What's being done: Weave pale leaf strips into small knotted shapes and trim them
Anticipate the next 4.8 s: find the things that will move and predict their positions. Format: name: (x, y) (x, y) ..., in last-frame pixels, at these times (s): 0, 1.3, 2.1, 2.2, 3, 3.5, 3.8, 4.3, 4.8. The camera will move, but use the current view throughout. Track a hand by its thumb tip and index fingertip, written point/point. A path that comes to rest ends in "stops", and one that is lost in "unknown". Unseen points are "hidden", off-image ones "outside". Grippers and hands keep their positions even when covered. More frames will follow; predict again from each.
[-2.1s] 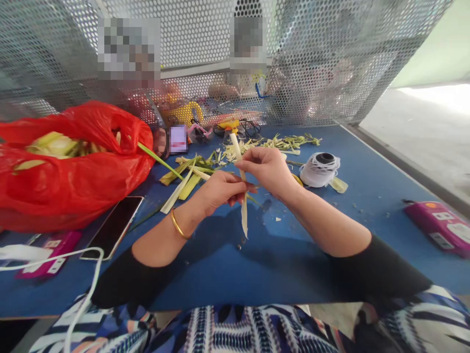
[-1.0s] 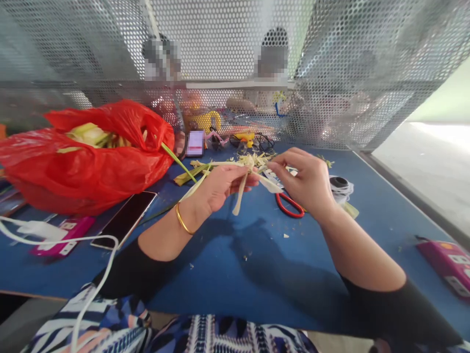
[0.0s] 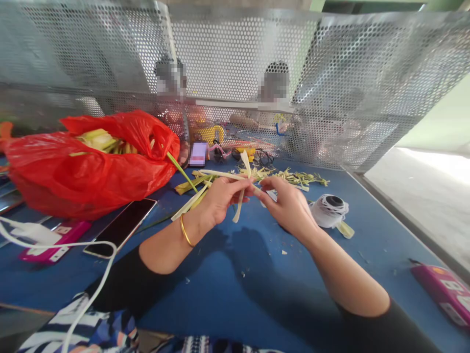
pale woven leaf-strip knot: (250, 180) (258, 208) (255, 188) (255, 189) (262, 182) (254, 191) stops
left hand: (256, 181)/(254, 182) (262, 208)/(264, 215) (258, 192)/(261, 189) (258, 193)/(260, 188) (239, 175)/(247, 176) (261, 191)/(255, 190) (258, 190)/(255, 189) (254, 191)/(255, 191) (254, 191)/(258, 192)
right hand: (256, 191)/(261, 194) (267, 182)/(269, 170) (263, 187)/(266, 197) (259, 190)/(260, 196) (269, 189)/(270, 194) (260, 192)/(257, 199) (259, 191)/(258, 187) (252, 195)/(258, 198) (265, 184)/(263, 182)

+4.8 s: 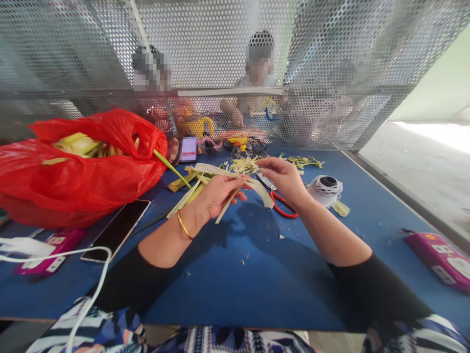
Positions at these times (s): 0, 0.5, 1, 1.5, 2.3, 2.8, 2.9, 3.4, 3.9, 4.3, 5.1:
pale woven leaf-strip knot: (245, 180) (243, 183) (248, 189) (244, 185) (235, 173) (239, 179) (241, 181) (245, 179) (244, 178) (236, 178) (249, 181)
left hand: (247, 179)/(251, 180) (247, 178)/(246, 181) (255, 190)/(255, 198) (245, 181)/(247, 188) (245, 174)/(245, 171) (252, 181)/(247, 180) (251, 179)/(247, 179) (249, 178)/(249, 177) (254, 182)/(249, 179) (243, 178)/(241, 174) (264, 193)/(252, 194)
right hand: (257, 171)/(255, 170) (239, 190)/(251, 199) (249, 175)/(258, 184) (255, 179)/(252, 182) (242, 184)/(237, 184) (235, 195)/(232, 199) (240, 186)/(238, 192) (252, 176)/(255, 182) (247, 177)/(249, 184) (243, 188)/(235, 183) (254, 178)/(257, 186)

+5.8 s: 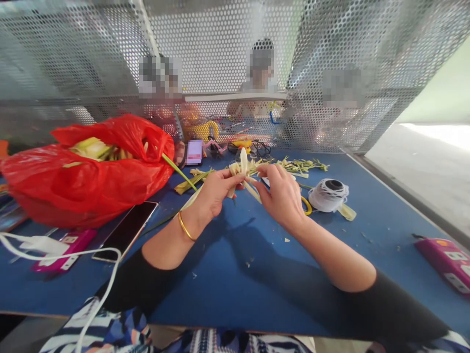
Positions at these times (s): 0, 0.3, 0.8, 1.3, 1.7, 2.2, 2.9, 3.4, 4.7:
pale woven leaf-strip knot: (242, 174) (243, 174) (248, 180) (255, 183) (255, 183) (251, 181) (255, 183) stops
left hand: (252, 176)/(247, 177) (247, 176)/(241, 175) (251, 182)/(241, 177) (261, 188)/(249, 186) (261, 188)/(249, 185) (257, 186)/(249, 183) (262, 189)/(252, 186) (261, 190)/(254, 188) (261, 189)/(262, 189)
right hand: (249, 181)/(254, 175) (254, 185)/(247, 170) (256, 177)/(258, 184) (269, 161)/(262, 168) (274, 160)/(259, 168) (257, 180)/(259, 183) (259, 185)/(260, 174) (258, 184)/(262, 182) (264, 184)/(260, 174)

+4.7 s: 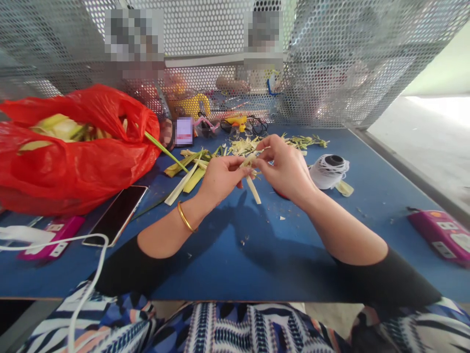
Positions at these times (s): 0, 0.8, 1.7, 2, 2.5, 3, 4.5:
pale woven leaf-strip knot: (249, 165) (254, 178) (254, 177) (245, 188) (235, 185) (236, 190) (237, 192)
left hand: (255, 168)/(256, 168) (256, 181)/(259, 185) (263, 181)/(256, 191) (251, 185)/(250, 193) (245, 187)/(241, 191) (246, 184)/(240, 190) (244, 189)/(240, 195)
right hand: (259, 162)/(254, 151) (255, 168)/(259, 171) (252, 143)/(258, 153) (268, 160)/(267, 160) (232, 205)/(231, 209) (226, 228)/(230, 232) (248, 186)/(245, 192)

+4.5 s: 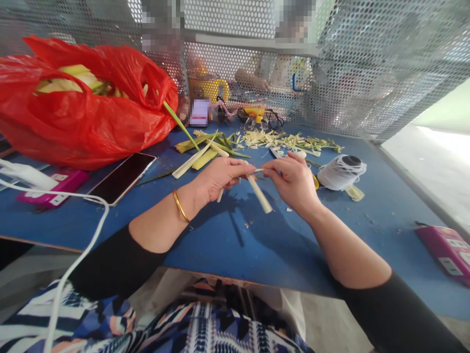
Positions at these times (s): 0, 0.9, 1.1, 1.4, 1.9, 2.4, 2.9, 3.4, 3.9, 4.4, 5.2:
pale woven leaf-strip knot: (250, 173) (259, 191) (260, 191) (255, 177) (252, 168) (252, 167) (251, 161) (253, 166) (257, 169) (262, 179) (262, 178)
left hand: (260, 170)/(253, 176) (266, 191)/(262, 197) (268, 191)/(261, 196) (265, 172)/(257, 182) (263, 171)/(251, 172) (252, 166)/(248, 171) (249, 161)/(251, 162) (260, 173)/(254, 171) (260, 176)/(259, 172) (265, 179)/(261, 183) (268, 177)/(263, 183)
right hand: (262, 169)/(258, 175) (255, 169)/(266, 178) (257, 166)/(264, 177) (261, 172)/(261, 179) (257, 172)/(261, 180) (266, 173)/(271, 185) (269, 166)/(264, 165) (247, 191)/(246, 200) (269, 160)/(266, 172) (264, 166)/(267, 175) (268, 161)/(268, 172)

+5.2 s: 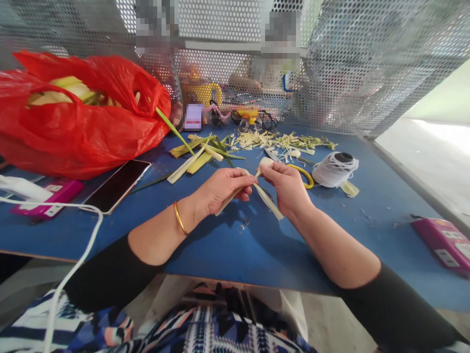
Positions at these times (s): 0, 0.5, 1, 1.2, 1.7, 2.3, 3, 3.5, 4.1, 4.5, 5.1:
pale woven leaf-strip knot: (256, 179) (247, 164) (244, 165) (243, 165) (242, 169) (243, 169) (243, 168) (244, 171) (249, 181) (251, 191) (244, 173)
left hand: (261, 178)/(256, 184) (252, 170)/(253, 168) (249, 168)/(249, 167) (247, 164)/(244, 166) (245, 166)/(242, 171) (245, 167)/(244, 167) (247, 164)/(246, 166) (250, 172)/(250, 171) (254, 184)/(254, 185) (259, 188)/(255, 195) (245, 171)/(245, 170)
right hand: (260, 162)/(261, 173) (240, 180)/(247, 195) (257, 168)/(258, 180) (254, 169)/(259, 179) (253, 175)/(259, 190) (246, 180)/(248, 193) (242, 185)/(250, 197) (254, 170)/(249, 163) (257, 163)/(256, 179) (249, 171)/(256, 179) (239, 179)/(249, 195)

